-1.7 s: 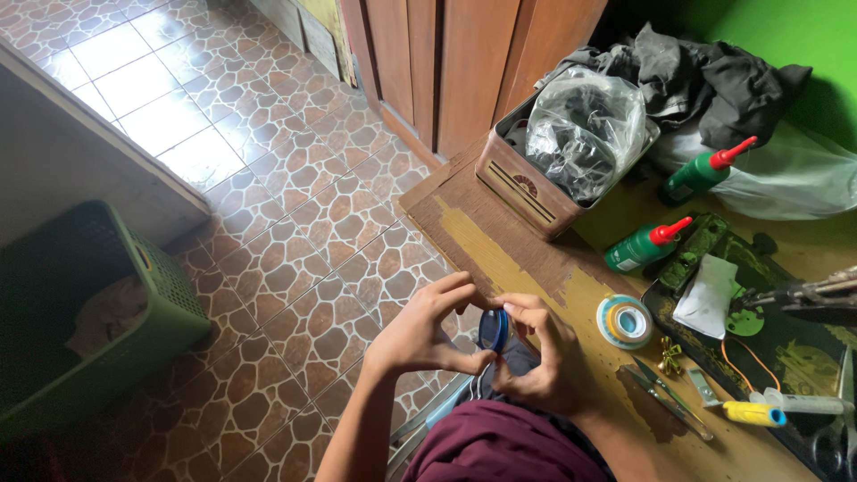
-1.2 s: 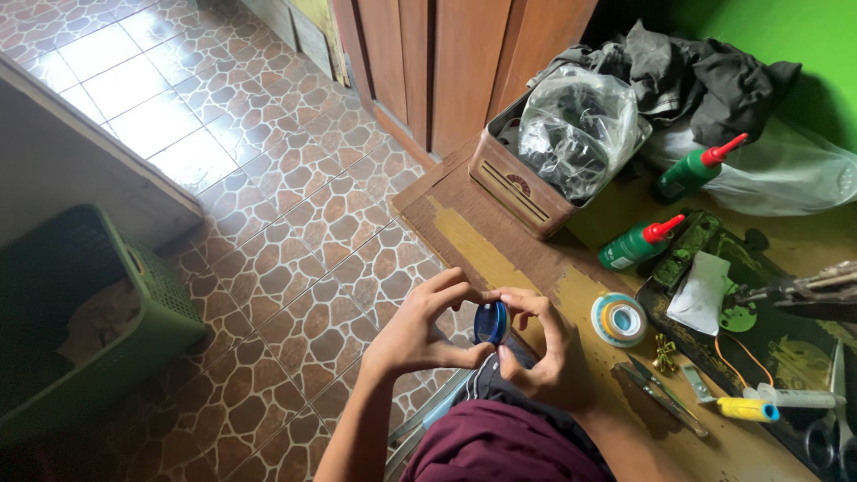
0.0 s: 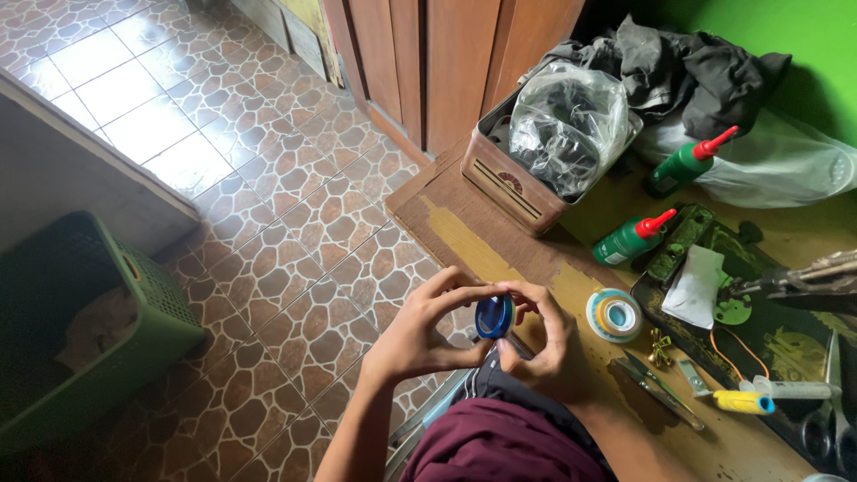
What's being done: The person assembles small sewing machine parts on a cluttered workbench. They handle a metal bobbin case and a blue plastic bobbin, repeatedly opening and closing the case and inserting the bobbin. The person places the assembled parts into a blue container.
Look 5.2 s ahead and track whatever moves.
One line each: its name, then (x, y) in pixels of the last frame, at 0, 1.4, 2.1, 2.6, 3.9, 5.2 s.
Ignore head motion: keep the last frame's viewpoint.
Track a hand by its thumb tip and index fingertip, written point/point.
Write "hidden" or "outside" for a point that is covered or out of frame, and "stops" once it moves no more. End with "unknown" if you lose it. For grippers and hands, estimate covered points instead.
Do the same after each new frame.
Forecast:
left hand: (482, 348)/(506, 288) (485, 350)/(501, 296) (487, 347)/(489, 287) (489, 335)/(486, 285) (483, 306)/(481, 275) (482, 305)/(481, 269)
right hand: (504, 342)/(506, 285) (503, 341)/(511, 289) (498, 337)/(513, 287) (500, 335)/(519, 280) (489, 330)/(514, 278) (508, 317)/(516, 321)

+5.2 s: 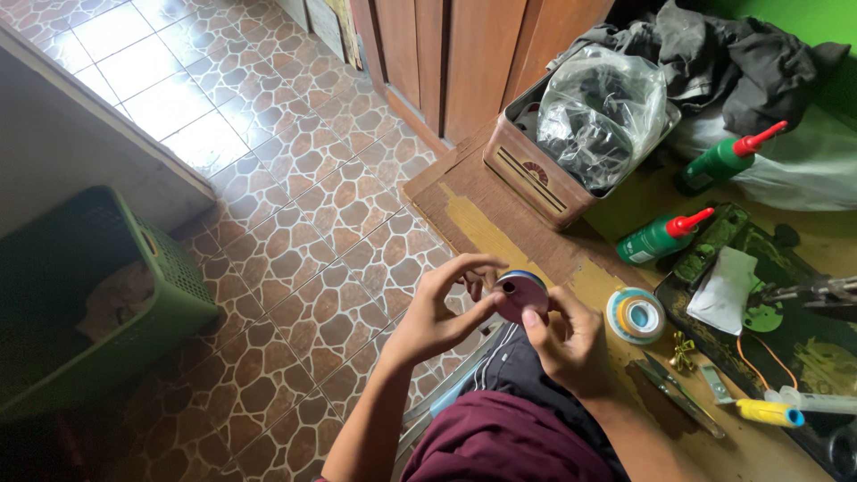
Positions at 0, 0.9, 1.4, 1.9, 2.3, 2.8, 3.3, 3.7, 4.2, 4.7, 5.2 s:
round blue and metal case: (520, 296) (527, 294) (519, 292) (510, 296) (515, 285) (521, 289) (532, 287) (527, 292) (515, 273) (515, 294) (522, 295)
left hand: (502, 299)/(503, 262) (518, 310)/(508, 284) (509, 297)/(501, 269) (501, 295)/(495, 275) (509, 304)/(494, 301) (514, 299)/(496, 301) (508, 289)/(513, 311) (513, 304)/(512, 267) (505, 303)/(493, 253) (502, 314)/(497, 269) (508, 310)/(482, 292)
right hand: (527, 312)/(534, 316) (533, 310)/(545, 318) (535, 303)/(535, 314) (521, 313)/(522, 306) (527, 299)/(527, 292) (523, 315)/(524, 307) (547, 298)/(536, 306) (539, 296)/(541, 310) (513, 306)/(517, 276) (517, 326)/(531, 262) (519, 325)/(532, 270)

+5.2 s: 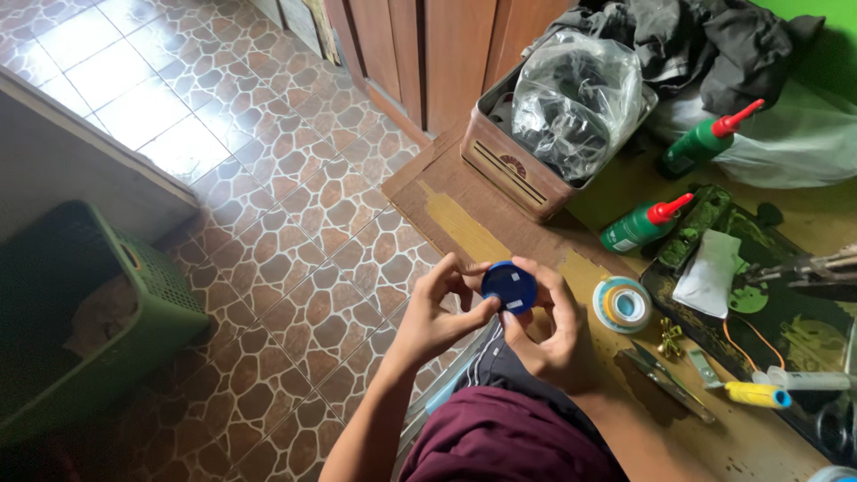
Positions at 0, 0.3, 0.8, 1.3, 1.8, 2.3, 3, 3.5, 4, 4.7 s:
round blue and metal case: (509, 288) (514, 293) (520, 294) (528, 279) (517, 276) (504, 273) (492, 288) (502, 286) (543, 310) (633, 369)
left hand: (495, 304)/(469, 288) (504, 303)/(479, 290) (507, 294)/(484, 287) (519, 320)/(510, 256) (502, 298)/(498, 253) (482, 284)/(490, 241) (501, 315)/(474, 279) (511, 309)/(477, 283) (538, 342)/(521, 288) (620, 397)/(612, 338)
right hand: (507, 318)/(517, 262) (515, 311)/(522, 268) (526, 300)/(528, 274) (539, 283)/(545, 251) (532, 297)/(528, 257) (504, 309)/(529, 260) (501, 319)/(514, 267) (505, 316)/(527, 265) (547, 348)/(574, 301) (638, 402)/(670, 371)

